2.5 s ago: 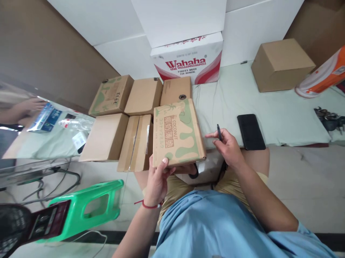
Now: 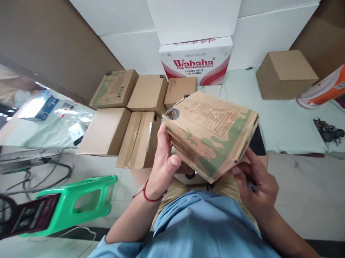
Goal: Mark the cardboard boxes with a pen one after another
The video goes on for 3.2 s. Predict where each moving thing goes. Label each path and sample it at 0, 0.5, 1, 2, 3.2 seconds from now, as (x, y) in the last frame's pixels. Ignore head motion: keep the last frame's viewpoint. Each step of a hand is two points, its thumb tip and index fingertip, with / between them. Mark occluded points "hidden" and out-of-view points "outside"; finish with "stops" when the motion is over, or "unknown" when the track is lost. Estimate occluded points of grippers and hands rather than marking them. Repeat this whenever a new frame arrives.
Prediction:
green-printed coconut cardboard box: (211, 135) (207, 140) (214, 152) (213, 161) (217, 162)
pen with black tip: hidden hidden outside (245, 130) (250, 127)
left hand: (176, 155)/(177, 120) (181, 135)/(174, 113) (189, 146)/(182, 112) (201, 147)/(188, 114) (207, 147)/(193, 113)

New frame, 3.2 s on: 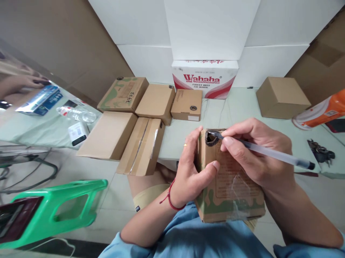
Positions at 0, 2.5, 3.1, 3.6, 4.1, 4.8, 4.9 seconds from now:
green-printed coconut cardboard box: (229, 177) (215, 156) (199, 138) (198, 141) (204, 156) (209, 161) (207, 159)
pen with black tip: (264, 150) hidden hidden hidden hidden hidden (237, 144)
black smartphone: hidden (250, 174) (221, 162) (219, 164) (243, 168) (261, 147) (263, 145)
left hand: (220, 163)/(206, 128) (204, 144)/(200, 123) (213, 194)/(223, 167) (211, 193)/(224, 172) (208, 186)/(216, 167) (181, 172)/(170, 139) (174, 163)/(165, 138)
right hand: (225, 140)/(224, 141) (232, 197)/(265, 161) (208, 183)/(244, 154) (205, 185)/(241, 156) (222, 193)/(273, 159) (250, 154)/(265, 146) (242, 156)/(249, 141)

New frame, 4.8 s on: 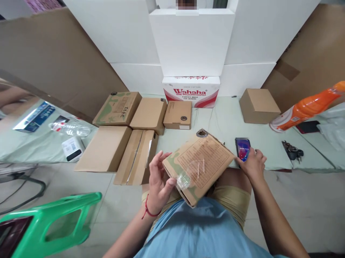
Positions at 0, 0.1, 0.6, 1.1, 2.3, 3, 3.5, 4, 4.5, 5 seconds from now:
green-printed coconut cardboard box: (198, 166) (197, 165) (173, 154) (168, 142) stops
small plain cardboard box: (259, 106) (259, 106) (259, 106) (259, 106) hidden (206, 143) (209, 143) (213, 142) (212, 141) (232, 141)
pen with black tip: hidden (223, 149) (223, 149) (223, 149) (223, 149) (223, 149) (223, 149) (223, 149) (226, 147) (231, 154)
black smartphone: (244, 150) (244, 149) (245, 152) (245, 152) (245, 152) (245, 152) (245, 151) (256, 151) (267, 152) (266, 151)
left hand: (172, 179)/(163, 152) (166, 172)/(158, 150) (136, 128)/(154, 140) (186, 170)/(183, 150) (187, 163)/(188, 153) (192, 169)/(194, 160) (194, 167)/(192, 158) (213, 163)/(211, 152) (207, 165)/(211, 154) (228, 179)/(234, 166)
right hand: (235, 156)/(248, 148) (228, 159)/(233, 146) (199, 143)/(192, 145) (189, 154)/(187, 144) unknown

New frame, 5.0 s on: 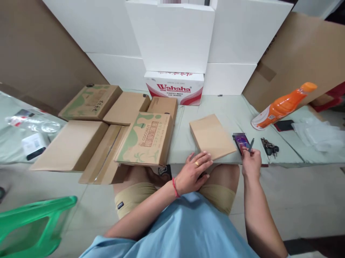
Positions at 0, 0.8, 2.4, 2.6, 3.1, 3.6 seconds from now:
small plain cardboard box: (212, 138) (193, 151) (197, 158) (210, 171) (187, 157) (182, 153)
pen with black tip: (211, 150) (220, 164) (235, 167) (233, 165) (229, 161) (226, 158)
left hand: (206, 175)/(212, 162) (181, 168)/(179, 160) (187, 176)/(185, 160) (186, 177)/(188, 164) (176, 171)/(180, 154) (179, 172)/(180, 155)

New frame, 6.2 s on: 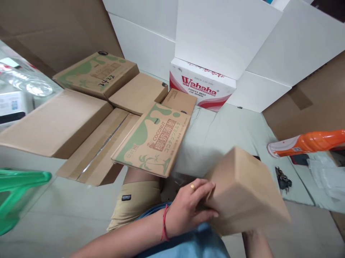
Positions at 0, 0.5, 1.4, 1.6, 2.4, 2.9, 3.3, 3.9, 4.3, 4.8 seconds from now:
small plain cardboard box: (244, 192) (246, 174) (233, 172) (235, 179) (230, 180) stops
pen with black tip: hidden hidden hidden hidden (265, 175) (257, 178) (257, 174) (256, 172) (258, 178) (288, 181)
left hand: (219, 216)/(217, 184) (218, 194)/(225, 173) (222, 202)/(231, 187) (220, 203)/(228, 199) (227, 216)/(226, 200) (222, 203)/(222, 203) (221, 203)/(223, 204) (220, 204)/(225, 203) (222, 208)/(226, 205) (218, 210)/(223, 207)

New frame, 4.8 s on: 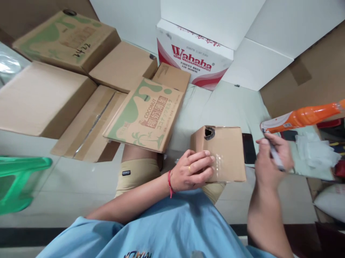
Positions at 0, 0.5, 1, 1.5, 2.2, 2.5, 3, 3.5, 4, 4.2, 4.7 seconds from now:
small plain cardboard box: (220, 153) (221, 155) (221, 155) (222, 150) (239, 139) (239, 139) (203, 139) (204, 137) (200, 145) (196, 141) (200, 142)
pen with black tip: (273, 150) hidden hidden hidden hidden hidden hidden hidden (227, 141) stops
black smartphone: (249, 148) (249, 148) (248, 146) (268, 155) (238, 166) (232, 165) (237, 159) (240, 159) (267, 154) (243, 151) (236, 146)
left hand: (209, 177)/(213, 173) (208, 178)/(217, 173) (208, 179)/(219, 175) (212, 175)/(220, 168) (214, 176)/(217, 171) (214, 177)/(216, 172) (215, 175)/(217, 170) (217, 176)/(220, 169) (182, 169)/(188, 162) (178, 166)/(180, 157) (187, 167)/(177, 145)
right hand: (262, 140)/(264, 134) (238, 147)/(247, 139) (238, 150)/(250, 151) (251, 160)/(265, 153) (209, 171)/(236, 153) (208, 170)/(235, 154) (212, 168)/(240, 155) (213, 164)/(245, 153) (249, 156)/(273, 157) (234, 153)/(249, 153) (219, 149)/(223, 138)

